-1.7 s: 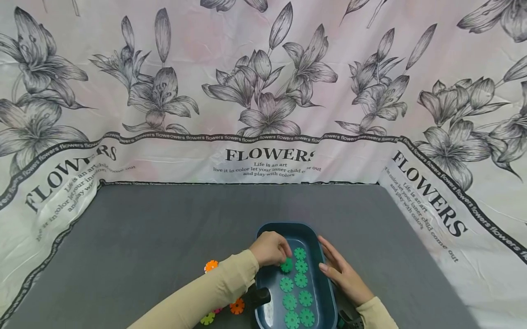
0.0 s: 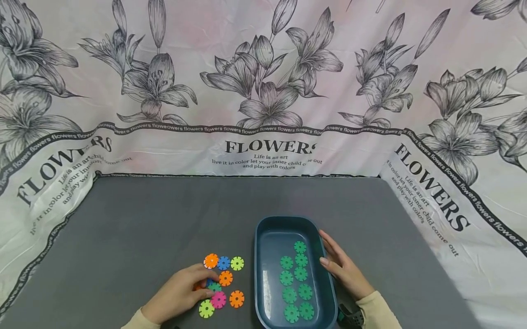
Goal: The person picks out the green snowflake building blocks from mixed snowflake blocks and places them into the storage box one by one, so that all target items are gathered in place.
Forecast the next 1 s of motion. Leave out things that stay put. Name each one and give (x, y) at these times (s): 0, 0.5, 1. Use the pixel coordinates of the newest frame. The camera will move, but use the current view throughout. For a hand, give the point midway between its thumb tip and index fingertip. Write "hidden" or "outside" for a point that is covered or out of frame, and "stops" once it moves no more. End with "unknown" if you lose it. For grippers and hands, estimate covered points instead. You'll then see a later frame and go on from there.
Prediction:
green snowflake block: (214, 288) (210, 290) (252, 253)
left hand: (223, 287) (220, 290) (259, 246)

